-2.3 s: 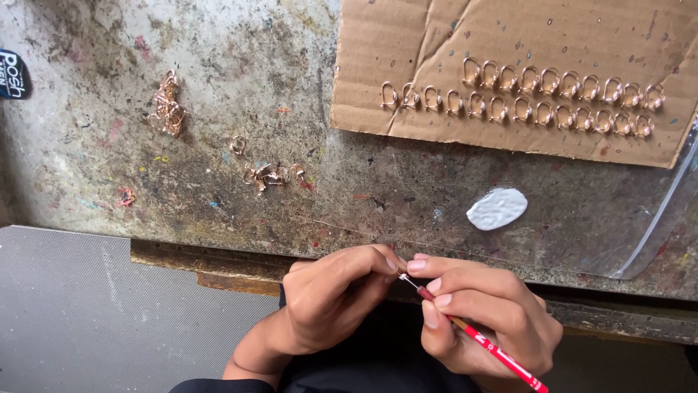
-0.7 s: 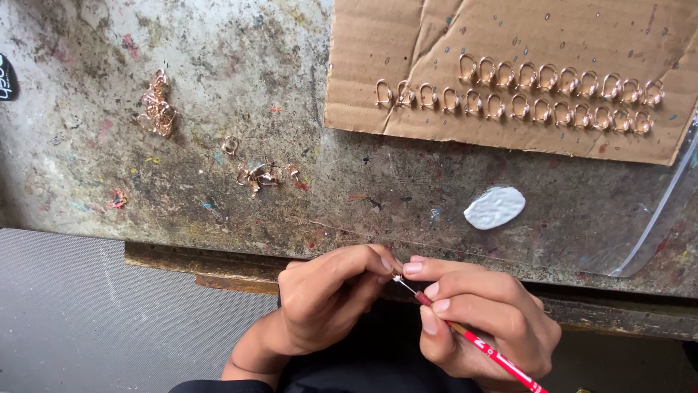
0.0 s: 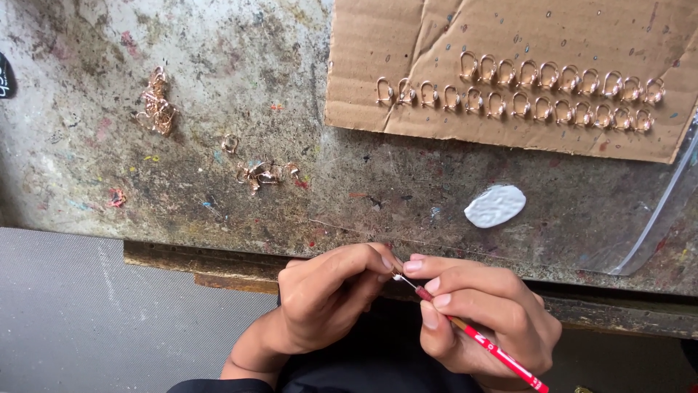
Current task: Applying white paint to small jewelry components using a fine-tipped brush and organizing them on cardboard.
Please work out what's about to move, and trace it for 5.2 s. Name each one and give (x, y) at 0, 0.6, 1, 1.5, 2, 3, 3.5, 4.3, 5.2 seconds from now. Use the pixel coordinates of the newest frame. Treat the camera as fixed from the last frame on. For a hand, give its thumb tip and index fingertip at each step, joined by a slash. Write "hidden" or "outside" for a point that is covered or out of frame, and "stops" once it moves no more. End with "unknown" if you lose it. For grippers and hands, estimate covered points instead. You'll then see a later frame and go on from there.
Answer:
red fine-tipped paintbrush: (476, 335) (480, 339) (483, 347) outside (526, 379) (524, 370) (514, 362) (572, 287) (559, 284)
small rose-gold jewelry loop: (396, 275) (395, 278) (396, 282) (401, 324) (449, 58) stops
small rose-gold jewelry loop: (290, 169) (290, 169) (290, 169) (290, 169) (290, 169) (257, 174) (240, 176) (391, 270) (395, 273)
left hand: (381, 270)/(383, 268) (377, 272)/(383, 272) (374, 277)/(386, 277) (386, 320)/(396, 324) (455, 38)/(451, 47) (399, 90)/(395, 57) (236, 177)/(281, 184) (390, 283)/(387, 285) (391, 281)/(390, 279)
right hand: (428, 300)/(441, 300) (433, 307)/(450, 305) (438, 314)/(457, 314) (472, 368)/(493, 364) (489, 350)/(502, 350) (492, 343)/(503, 342) (483, 335)/(495, 338) (540, 245)/(560, 272) (530, 247)/(549, 270)

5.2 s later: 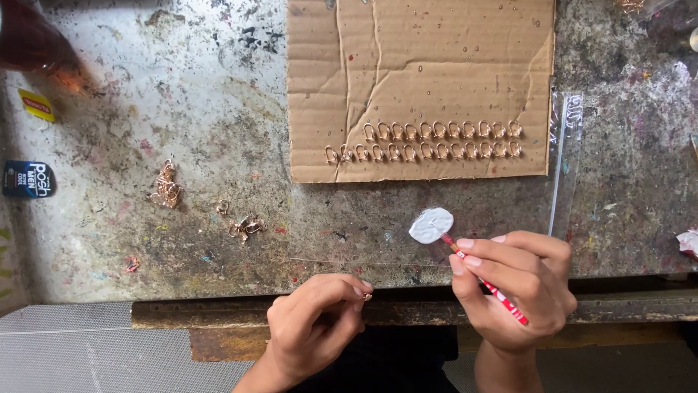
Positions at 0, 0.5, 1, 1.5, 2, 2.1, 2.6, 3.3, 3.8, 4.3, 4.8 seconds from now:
red fine-tipped paintbrush: (480, 275) (477, 278) (475, 275) (484, 306) (423, 326) (422, 325) (418, 325) (470, 293) (454, 285) (453, 286) (454, 322)
small rose-gold jewelry loop: (366, 295) (366, 292) (365, 290) (361, 287) (357, 287) (356, 287) (355, 286) (361, 286) stops
left hand: (358, 297)/(356, 295) (358, 291)/(356, 290) (354, 290)/(354, 290) (350, 288)/(350, 285) (347, 287)/(347, 284) (347, 287)/(347, 282) (347, 286)/(347, 283) stops
right hand: (456, 251)/(470, 265) (454, 256)/(467, 269) (453, 255)/(466, 268) (461, 289)/(481, 286) (383, 298)/(392, 308) (381, 299)/(392, 307) (379, 299)/(391, 305) (443, 263)/(464, 276) (428, 260)/(443, 274) (426, 261)/(440, 273) (419, 309)/(421, 306)

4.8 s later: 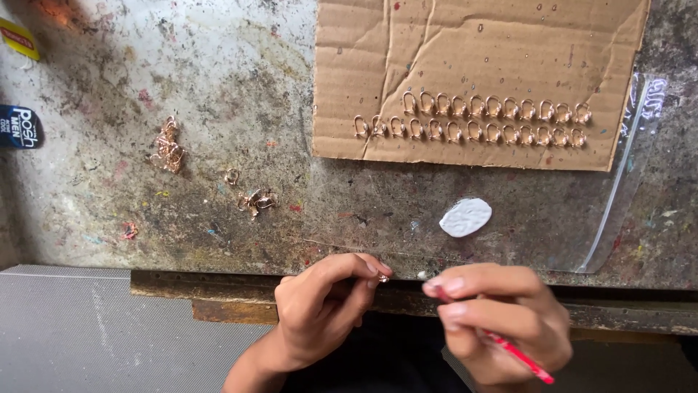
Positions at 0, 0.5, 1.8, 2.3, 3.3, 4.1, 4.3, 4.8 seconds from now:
red fine-tipped paintbrush: (489, 333) (453, 330) stops
right hand: (449, 314)/(451, 310) (407, 294)/(417, 301) (404, 294)/(413, 297) (406, 296)/(418, 298) stops

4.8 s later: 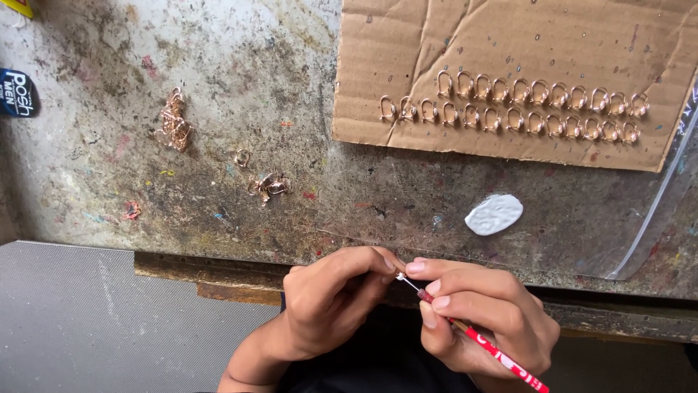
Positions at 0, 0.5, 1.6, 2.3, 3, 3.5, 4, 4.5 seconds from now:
red fine-tipped paintbrush: (476, 336) (473, 336) (473, 333) (509, 335) (561, 299) (485, 341) (478, 330) (478, 330)
right hand: (427, 301)/(441, 303) (424, 301)/(437, 301) (425, 299)/(438, 299) (467, 298)/(495, 306) (522, 246)/(539, 262) (432, 309)/(443, 311) (426, 291)/(438, 299) (430, 291)/(442, 300)

